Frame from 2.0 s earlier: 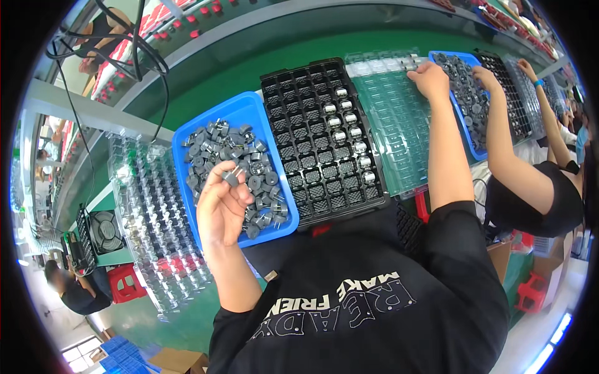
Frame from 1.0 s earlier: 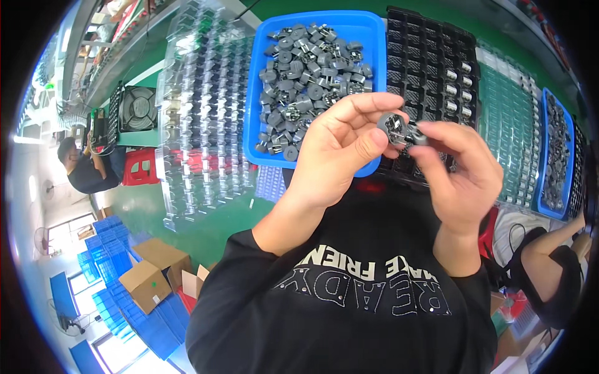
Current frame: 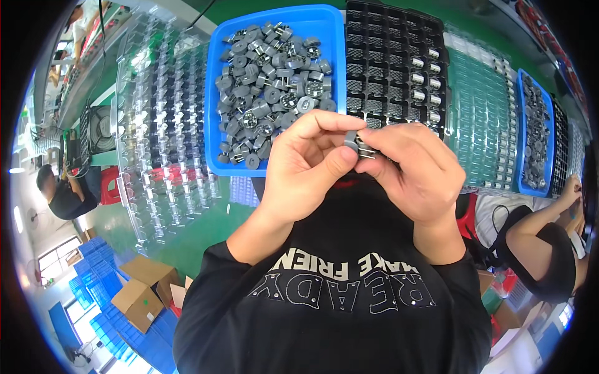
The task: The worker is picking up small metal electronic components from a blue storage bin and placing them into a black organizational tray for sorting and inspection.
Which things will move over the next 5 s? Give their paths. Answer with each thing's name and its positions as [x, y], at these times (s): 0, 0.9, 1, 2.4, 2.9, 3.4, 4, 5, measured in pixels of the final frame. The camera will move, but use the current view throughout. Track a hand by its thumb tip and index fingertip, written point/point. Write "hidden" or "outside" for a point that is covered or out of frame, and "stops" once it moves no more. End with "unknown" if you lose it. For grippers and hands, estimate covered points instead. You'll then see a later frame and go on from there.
gray pronged plug housing: [356, 143] [413, 47] stops
gray pronged plug housing: hidden hidden hidden [316, 129] [327, 145] [384, 115] [412, 33] [412, 34]
left hand: [351, 154]/[353, 123] [307, 95]/[309, 77] [306, 95]/[308, 78] [308, 116]/[332, 95] [321, 137]/[341, 114] [347, 113]/[344, 90] [316, 62]/[313, 48] [255, 101]/[275, 66]
right hand: [352, 161]/[368, 137] [428, 43]/[430, 39] [444, 39]/[447, 35] [345, 142]/[355, 114] [335, 162]/[350, 128] [394, 115]/[402, 113] [418, 29]/[420, 23] [498, 54]/[496, 50]

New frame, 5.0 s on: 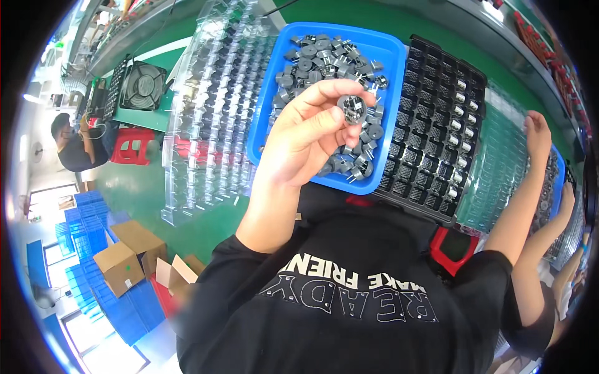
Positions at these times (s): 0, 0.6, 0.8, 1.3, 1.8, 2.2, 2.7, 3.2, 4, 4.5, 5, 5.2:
gray pronged plug housing: [352, 108] [401, 143] [400, 152] [393, 198] [443, 170] stops
gray pronged plug housing: hidden hidden hidden hidden hidden hidden [358, 128] [347, 124] [395, 160] [389, 180] [431, 198] [436, 201]
silver cylindrical component: hidden [410, 142] [409, 149] [397, 197] hidden hidden hidden hidden hidden hidden hidden hidden
silver cylindrical component: hidden hidden hidden hidden hidden hidden hidden hidden [404, 159] [395, 177] hidden hidden
left hand: [336, 109]/[357, 84] [394, 151]/[405, 117] [392, 158]/[404, 124] [388, 205]/[395, 181] [372, 137]/[380, 120] [366, 134]/[365, 125] [359, 138]/[360, 120] [341, 124]/[345, 97] [390, 171]/[396, 137] [386, 194]/[390, 161] [367, 171]/[376, 151] [367, 170]/[373, 156]
right hand: [528, 117]/[527, 112] [403, 162]/[422, 139] [402, 166]/[418, 146] [396, 207]/[408, 204] [448, 175]/[449, 173] [524, 123]/[530, 123] [534, 121]/[534, 120] [532, 117]/[534, 114] [395, 174]/[411, 153] [393, 192]/[405, 180] [442, 207]/[446, 204] [441, 210]/[444, 205]

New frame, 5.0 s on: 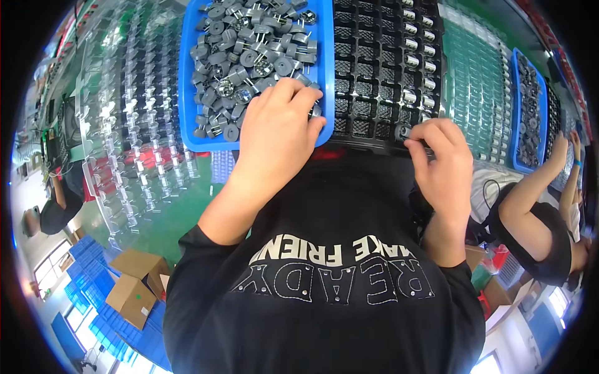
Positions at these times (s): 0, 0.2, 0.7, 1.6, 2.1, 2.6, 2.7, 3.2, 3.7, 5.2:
gray pronged plug housing: hidden hidden [303, 103] [346, 102] [353, 104] [350, 138] [351, 141] [338, 144] [359, 156] [425, 139]
silver cylindrical component: hidden hidden [489, 162] [443, 144] [404, 108] [357, 131] [356, 134] [341, 137] [367, 155] hidden
left hand: [317, 119]/[319, 94] [317, 119]/[319, 101] [296, 116]/[297, 94] [349, 113]/[364, 81] [360, 118]/[367, 74] [332, 108]/[354, 54] [329, 112]/[356, 56] [318, 121]/[350, 91] [358, 163]/[378, 104] [295, 83]/[310, 51]
right hand: [420, 140]/[423, 136] [418, 144]/[421, 138] [481, 155]/[492, 153] [453, 144]/[453, 134] [398, 121]/[409, 96] [351, 158]/[367, 126] [350, 163]/[365, 131] [348, 160]/[352, 132] [368, 169]/[382, 161] [504, 105]/[505, 100]

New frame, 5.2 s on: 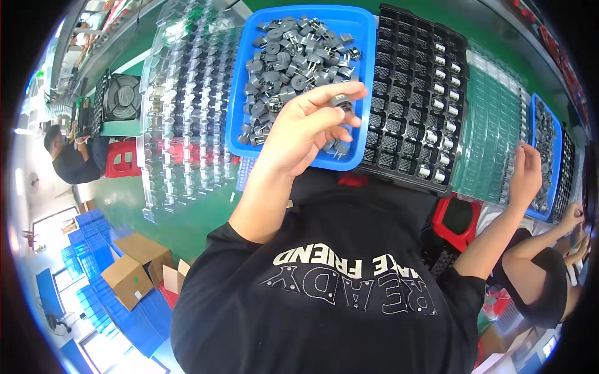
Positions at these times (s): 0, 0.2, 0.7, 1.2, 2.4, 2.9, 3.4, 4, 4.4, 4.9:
gray pronged plug housing: [342, 105] [358, 113] [373, 147] [372, 155] [430, 153] stops
gray pronged plug housing: hidden hidden hidden hidden hidden [319, 120] [309, 102] [367, 139] [367, 148] [376, 165]
silver cylindrical component: hidden hidden hidden hidden hidden hidden hidden [377, 137] [375, 147] [383, 162]
left hand: [338, 111]/[353, 85] [346, 105]/[366, 90] [353, 122]/[383, 145] [354, 137]/[371, 155] [330, 153]/[334, 141] [326, 125]/[335, 107] [299, 103]/[318, 85] [363, 146]/[377, 113] [363, 160]/[372, 128] [372, 173]/[381, 143]
right hand: [519, 149]/[520, 144] [501, 143]/[504, 133] [375, 168]/[393, 141] [372, 168]/[386, 146] [486, 153]/[493, 146] [517, 160]/[518, 157] [514, 155]/[516, 148] [371, 156]/[386, 129] [370, 163]/[383, 141] [373, 180]/[390, 156]

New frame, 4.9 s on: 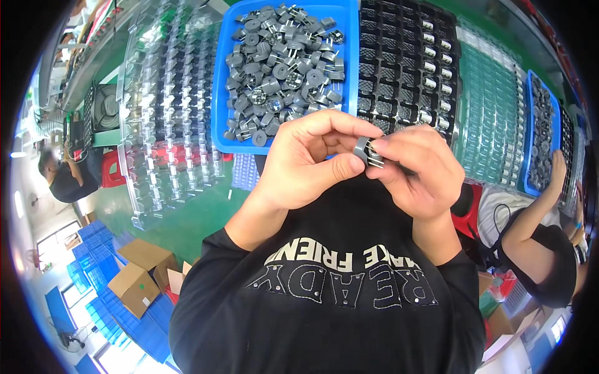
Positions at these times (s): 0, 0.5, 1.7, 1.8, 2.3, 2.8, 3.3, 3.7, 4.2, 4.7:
gray pronged plug housing: [367, 151] [375, 153] [409, 141] [404, 130] stops
gray pronged plug housing: hidden hidden [293, 80] [298, 74] [272, 86] [311, 93] [371, 109] [386, 129] [384, 133] [413, 93]
silver cylindrical component: hidden hidden hidden hidden hidden hidden [504, 134] [401, 137] [391, 132] hidden
left hand: [363, 160]/[370, 127] [374, 166]/[379, 135] [297, 85]/[296, 70] [293, 79]/[298, 65] [286, 91]/[280, 76] [378, 328]/[408, 312] [365, 119]/[373, 90] [370, 114]/[391, 106] [379, 138]/[386, 118] [321, 80]/[319, 59]
right hand: [365, 167]/[381, 140] [383, 165]/[397, 155] [423, 150]/[428, 145] [407, 138]/[411, 135] [440, 129]/[446, 118] [511, 147]/[514, 143] [510, 135]/[510, 129] [394, 149]/[413, 122] [383, 150]/[403, 130] [427, 101]/[428, 97]

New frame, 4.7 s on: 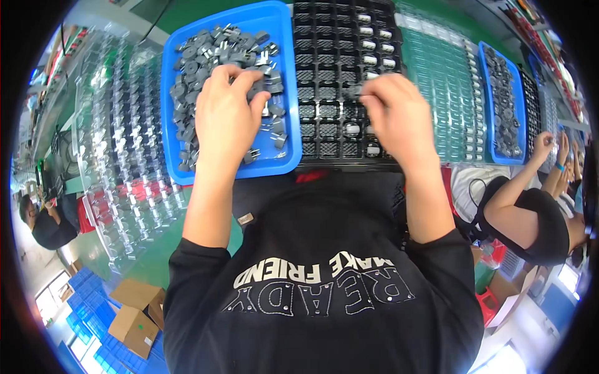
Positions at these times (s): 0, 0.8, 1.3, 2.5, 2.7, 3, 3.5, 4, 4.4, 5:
gray pronged plug housing: hidden [220, 98] [248, 103] [328, 144] [361, 147] [353, 151] stops
gray pronged plug housing: hidden hidden hidden hidden hidden hidden [264, 134] [249, 135] [242, 127] [292, 92]
silver cylindrical component: hidden hidden [468, 134] [336, 139] hidden hidden hidden hidden hidden hidden
silver cylindrical component: hidden hidden hidden hidden hidden hidden hidden hidden [466, 44] [367, 93]
left hand: [261, 97]/[256, 77] [227, 99]/[219, 81] [240, 108]/[248, 81] [332, 156]/[331, 115] [278, 144]/[274, 108] [276, 146]/[277, 122] [267, 144]/[262, 124] [254, 143]/[252, 125] [243, 132]/[244, 118] [277, 92]/[292, 72]
right hand: [370, 97]/[371, 92] [469, 127]/[472, 127] [472, 139]/[471, 129] [341, 152]/[353, 141] [376, 154]/[376, 148] [360, 156]/[362, 153] [452, 81]/[457, 71] [461, 43]/[465, 40] [467, 42]/[464, 39] [369, 100]/[367, 74]

